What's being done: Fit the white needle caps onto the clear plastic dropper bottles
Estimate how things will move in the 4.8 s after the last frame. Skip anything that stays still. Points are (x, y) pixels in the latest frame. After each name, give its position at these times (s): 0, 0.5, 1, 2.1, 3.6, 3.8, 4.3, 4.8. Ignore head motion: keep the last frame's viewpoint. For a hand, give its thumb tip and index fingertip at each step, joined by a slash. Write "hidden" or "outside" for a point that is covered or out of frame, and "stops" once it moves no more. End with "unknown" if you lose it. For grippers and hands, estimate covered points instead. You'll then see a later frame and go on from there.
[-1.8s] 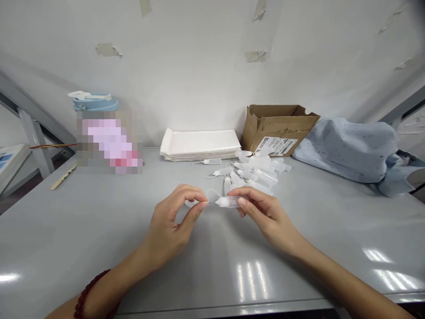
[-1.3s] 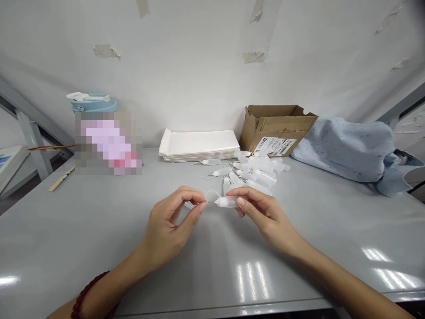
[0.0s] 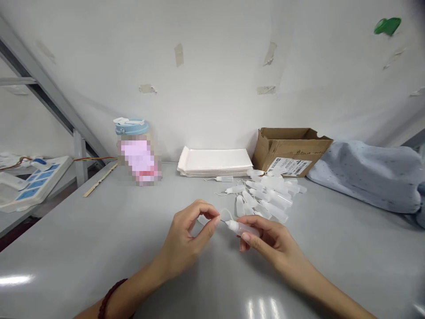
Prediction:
clear plastic dropper bottle: (243, 229) (245, 231) (246, 230) (246, 231) (242, 233) (241, 232) (209, 209) (210, 208)
left hand: (215, 218)/(218, 219) (218, 217)/(217, 219) (218, 216)/(216, 220) (218, 218)/(215, 222) (224, 224)/(221, 239) (224, 226)/(221, 242) (197, 196)/(196, 206) (211, 232)/(216, 205)
right hand: (240, 230)/(233, 227) (241, 235)/(233, 229) (242, 233)/(233, 228) (243, 236)/(234, 231) (248, 238)/(238, 231) (245, 238)/(235, 229) (237, 197)/(231, 192) (235, 191)/(227, 192)

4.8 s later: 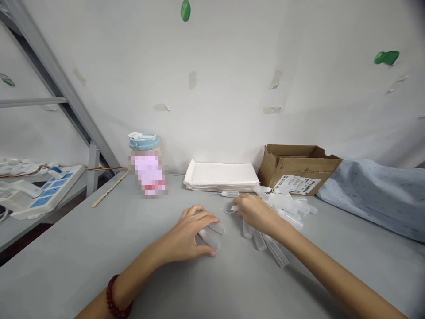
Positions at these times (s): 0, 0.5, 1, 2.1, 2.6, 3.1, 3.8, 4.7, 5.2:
clear plastic dropper bottle: (216, 227) (206, 225) stops
clear plastic dropper bottle: (239, 208) (235, 203) (229, 215) (228, 218) (228, 217) (228, 218) (227, 219) stops
left hand: (217, 255)/(223, 225) (211, 240)/(211, 224) (203, 213)/(210, 206) (209, 215)/(212, 221) (210, 215)/(212, 221) (210, 215)/(212, 221) (210, 217)/(213, 225) (211, 219)/(217, 227) (209, 217)/(209, 225)
right hand: (243, 210)/(234, 209) (233, 204)/(225, 200) (225, 212)/(217, 214) (226, 215)/(218, 203) (225, 214)/(218, 202) (225, 214)/(218, 203) (222, 216)/(217, 205) stops

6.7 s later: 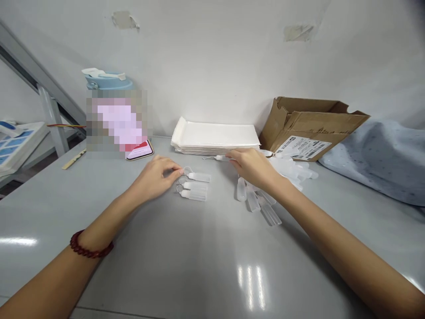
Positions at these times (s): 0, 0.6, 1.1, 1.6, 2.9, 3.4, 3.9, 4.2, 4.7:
clear plastic dropper bottle: (225, 158) (227, 157) (226, 160) (221, 160) (215, 167) (212, 172) (212, 171) (209, 171) (209, 171)
left hand: (185, 170)/(184, 174) (209, 206)/(207, 177) (202, 183)/(201, 165) (191, 168)/(195, 176) (193, 172)/(197, 180) (194, 175)/(195, 185) (194, 173)/(198, 180) (192, 170)/(197, 177) (190, 168)/(195, 179)
right hand: (234, 159)/(226, 159) (234, 163)/(224, 159) (230, 161)/(221, 155) (225, 164)/(216, 156) (220, 170)/(208, 166) (217, 175)/(204, 172) (215, 174)/(205, 171) (211, 168)/(206, 180) (206, 166)/(215, 185)

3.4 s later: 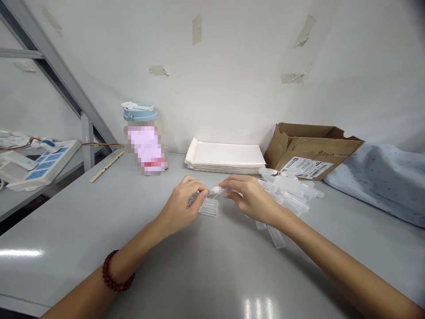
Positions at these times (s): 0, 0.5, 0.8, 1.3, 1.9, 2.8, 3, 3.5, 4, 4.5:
clear plastic dropper bottle: (224, 190) (225, 189) (222, 189) (222, 189) (226, 192) (212, 185) (212, 184) (213, 187) stops
clear plastic dropper bottle: (250, 207) (250, 207) (250, 207) (250, 207) (250, 207) (250, 207) (250, 207) (250, 207) (250, 207) (243, 215)
left hand: (207, 192)/(208, 201) (207, 190)/(211, 196) (206, 187)/(210, 193) (205, 186)/(208, 195) (206, 190)/(208, 198) (195, 183)/(197, 188) (197, 184)/(201, 178) (209, 200)/(212, 186) (208, 195)/(207, 169) (207, 193)/(204, 166)
right hand: (228, 192)/(215, 189) (226, 192)/(217, 188) (223, 186)/(218, 197) (219, 184)/(227, 202) (219, 182)/(221, 190) (223, 195)/(215, 188) (222, 197)/(212, 188) (225, 197)/(214, 187) (260, 189)/(253, 190) (243, 213)/(246, 220)

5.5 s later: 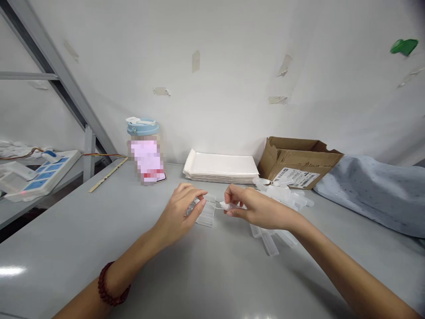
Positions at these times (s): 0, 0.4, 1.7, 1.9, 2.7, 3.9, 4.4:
clear plastic dropper bottle: (232, 206) (230, 207) (228, 207) (228, 206) (226, 205) (226, 204) (220, 205)
left hand: (204, 200)/(210, 196) (204, 201)/(208, 206) (206, 204)/(210, 211) (207, 205)/(211, 212) (206, 205)/(210, 214) (206, 207)/(210, 211) (205, 211)/(212, 215)
right hand: (231, 210)/(231, 207) (228, 210)/(228, 207) (227, 210)/(225, 208) (227, 210)/(225, 208) (226, 207)/(225, 206) (229, 207)/(221, 205) (231, 208)/(223, 217)

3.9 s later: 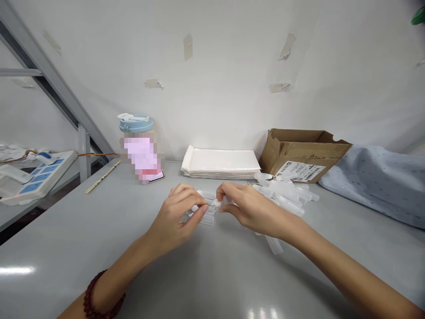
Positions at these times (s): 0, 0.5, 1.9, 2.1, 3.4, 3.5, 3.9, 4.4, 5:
clear plastic dropper bottle: (224, 203) (217, 205) (225, 205) (224, 206) (210, 188) (211, 187) (210, 190) stops
left hand: (204, 206)/(209, 211) (203, 210)/(210, 215) (198, 198)/(203, 199) (198, 198)/(202, 202) (198, 185)/(202, 183) (201, 187)/(205, 182) (203, 190)/(207, 185) (197, 190)/(204, 191) (193, 192)/(203, 185)
right hand: (229, 205)/(220, 204) (231, 206)/(222, 216) (215, 191)/(225, 200) (214, 189)/(223, 201) (218, 196)/(212, 187) (218, 196)/(211, 187) (218, 199)/(206, 190) (222, 200)/(207, 192) (233, 191)/(219, 185)

